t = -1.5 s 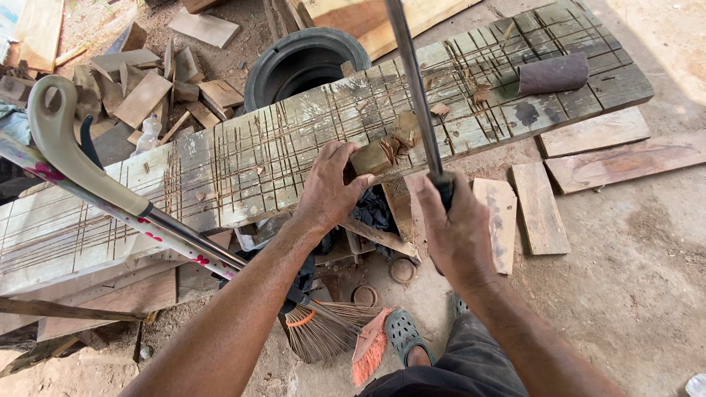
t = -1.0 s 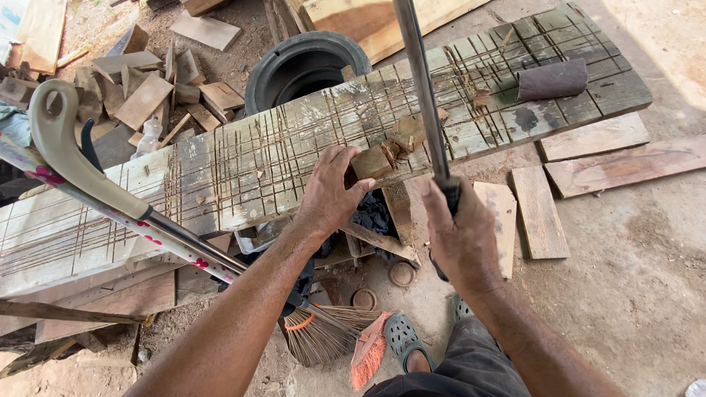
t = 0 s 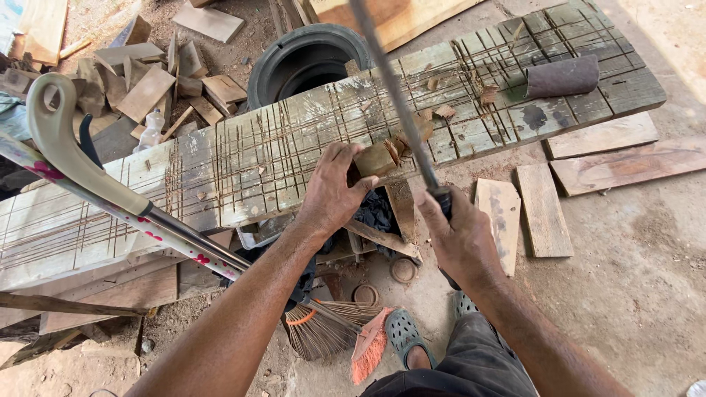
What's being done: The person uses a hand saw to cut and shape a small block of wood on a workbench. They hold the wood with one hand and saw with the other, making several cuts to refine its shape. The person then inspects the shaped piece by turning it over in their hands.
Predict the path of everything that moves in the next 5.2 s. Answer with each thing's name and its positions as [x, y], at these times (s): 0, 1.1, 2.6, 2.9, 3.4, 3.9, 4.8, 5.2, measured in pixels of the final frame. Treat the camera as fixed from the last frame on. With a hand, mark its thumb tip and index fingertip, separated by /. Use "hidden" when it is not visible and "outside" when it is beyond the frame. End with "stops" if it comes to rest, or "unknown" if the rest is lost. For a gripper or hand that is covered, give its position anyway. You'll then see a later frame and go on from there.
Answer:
long-bladed machete with black handle: [410, 130] [401, 171] [402, 171] [427, 130] [424, 127] [405, 176] [402, 177] [402, 170]
left hand: [381, 180]/[360, 148] [378, 179]/[362, 147] [374, 179]/[359, 146] [373, 181]/[357, 147] [377, 179]/[358, 146] [370, 166]/[359, 151] [372, 167]/[361, 139] [379, 178]/[363, 160]
right hand: [419, 202]/[429, 215] [407, 213]/[422, 233] [408, 211]/[421, 237] [416, 200]/[426, 219] [430, 198]/[435, 208] [414, 218]/[422, 239] [409, 218]/[426, 225] [406, 206]/[424, 224]

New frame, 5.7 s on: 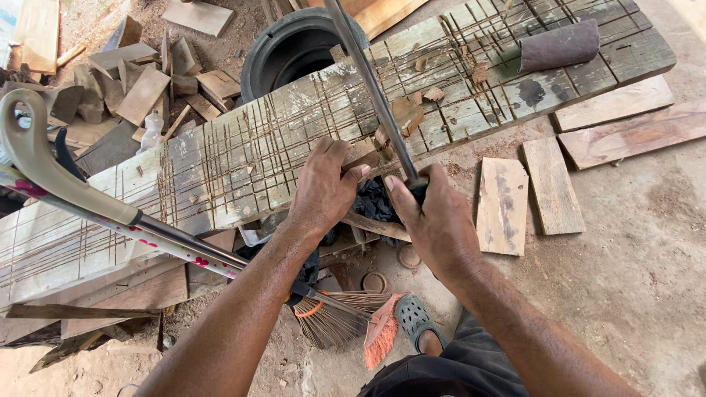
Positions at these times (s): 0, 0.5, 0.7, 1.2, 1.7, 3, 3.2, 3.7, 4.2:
long-bladed machete with black handle: [390, 127] [389, 158] [395, 155] [389, 158] [400, 129] [390, 151] [389, 168] [390, 143] [390, 166]
small brown wood block: [359, 156] [357, 157] [359, 158] [357, 157] [358, 157] [357, 158] [355, 158] [356, 156] [332, 143]
left hand: [368, 170]/[350, 156] [369, 169]/[353, 155] [368, 171]/[350, 157] [366, 167]/[351, 156] [367, 170]/[350, 157] [366, 172]/[351, 161] [367, 170]/[351, 155] [360, 169]/[355, 152] [325, 141]/[333, 139]
right hand: [392, 192]/[411, 201] [395, 199]/[416, 211] [399, 195]/[417, 204] [401, 199]/[419, 210] [406, 194]/[422, 200] [397, 203]/[417, 212] [399, 206]/[421, 218] [398, 202]/[419, 210] [400, 208]/[416, 228]

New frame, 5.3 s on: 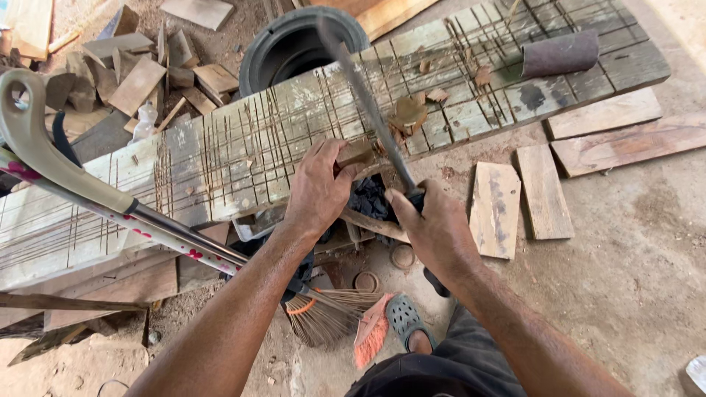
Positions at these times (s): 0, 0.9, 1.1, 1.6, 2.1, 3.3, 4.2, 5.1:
long-bladed machete with black handle: [390, 149] [381, 167] [383, 166] [374, 136] [384, 136] [383, 161] [377, 152] [383, 168]
small brown wood block: [353, 154] [326, 137] [320, 134] [352, 152] [352, 154] [350, 153] [346, 154] [347, 167]
left hand: [355, 166]/[345, 149] [330, 136]/[329, 137] [312, 135]/[318, 132] [359, 163]/[348, 152] [360, 165]/[347, 147] [355, 166]/[341, 144] [353, 166]/[343, 146] [347, 174]/[336, 154]
right hand: [389, 202]/[408, 211] [387, 205]/[406, 221] [387, 204]/[407, 220] [386, 197]/[410, 206] [386, 185]/[405, 195] [387, 198]/[406, 210] [382, 196]/[400, 207] [383, 209]/[404, 222]

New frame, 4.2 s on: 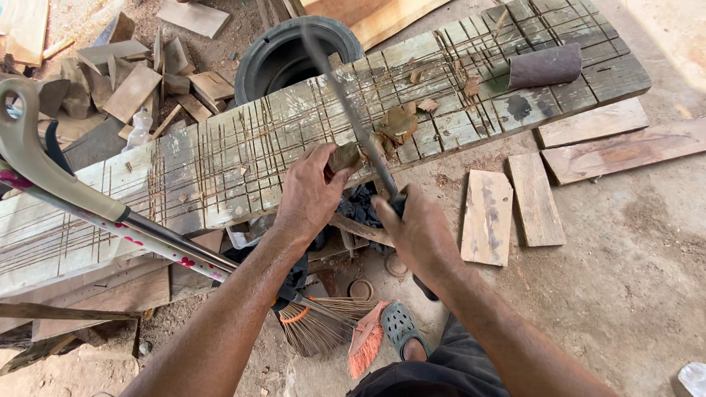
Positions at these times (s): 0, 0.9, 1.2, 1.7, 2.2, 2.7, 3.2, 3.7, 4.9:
long-bladed machete with black handle: [373, 157] [379, 172] [377, 159] [368, 143] [385, 134] [377, 159] [376, 173] stops
small brown wood block: [343, 159] [344, 171] [342, 150] [346, 155] [345, 155] [344, 157] [342, 156] [341, 156] [304, 134]
left hand: [350, 171]/[339, 151] [343, 178]/[333, 158] [344, 159]/[335, 141] [349, 166]/[337, 146] [348, 168]/[336, 148] [345, 171]/[334, 148] [345, 170]/[333, 148] [344, 170]/[332, 150] [295, 139]/[311, 132]
right hand: [378, 200]/[396, 210] [379, 213]/[400, 225] [382, 201]/[404, 214] [376, 192]/[395, 199] [386, 195]/[406, 206] [383, 205]/[400, 216] [382, 214]/[401, 223] [384, 215]/[402, 221] [388, 221]/[411, 229]

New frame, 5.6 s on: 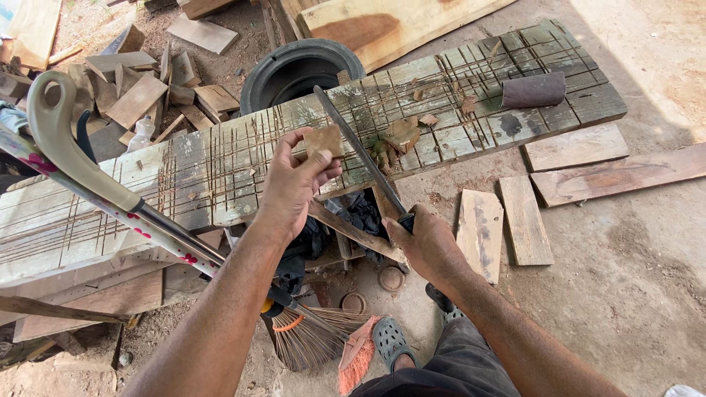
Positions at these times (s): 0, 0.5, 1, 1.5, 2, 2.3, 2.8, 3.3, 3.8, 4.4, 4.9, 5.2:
long-bladed machete with black handle: [378, 178] [383, 175] [377, 149] [389, 157] [380, 166] [382, 167] [378, 165] [390, 146] [386, 152] [383, 182] [386, 184] [388, 186]
small brown wood block: [322, 142] [337, 149] [357, 155] [357, 160] [359, 160] [359, 159] [359, 161] [361, 162] [358, 161] [356, 160] [309, 121] [298, 125]
left hand: [328, 153]/[311, 130] [337, 161]/[325, 139] [358, 170]/[350, 153] [359, 171]/[351, 147] [360, 172]/[354, 150] [360, 174]/[353, 151] [360, 175]/[352, 153] [360, 175]/[354, 156] [359, 175]/[352, 154] [358, 173]/[350, 147] [302, 124]/[314, 124] [280, 127]/[302, 123]
right hand: [388, 221]/[409, 231] [393, 226]/[410, 240] [391, 202]/[407, 213] [394, 201]/[407, 212] [390, 205]/[406, 214] [391, 204]/[406, 216] [393, 205]/[406, 214] [394, 208]/[410, 216] [392, 211]/[406, 221] [394, 219]/[407, 228] [393, 225]/[411, 233] [393, 227]/[412, 235]

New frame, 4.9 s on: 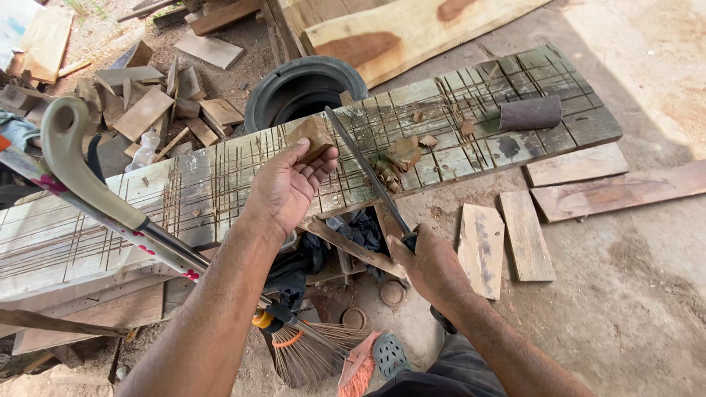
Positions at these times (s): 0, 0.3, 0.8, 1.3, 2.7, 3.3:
long-bladed machete with black handle: [386, 200] [388, 202] [388, 199] [389, 198] [294, 166] [294, 166]
small brown wood block: [311, 139] [300, 144] [292, 159] [291, 157] [251, 210] [436, 175]
left hand: [304, 143]/[315, 142] [281, 146]/[304, 142] [303, 175]/[284, 160] [299, 177]/[274, 154] [216, 212]/[236, 192] [395, 179]/[422, 181]
right hand: [393, 242]/[411, 250] [393, 244]/[412, 252] [394, 243]/[413, 251] [395, 242]/[412, 249] [259, 205]/[265, 179] [461, 187]/[457, 152]

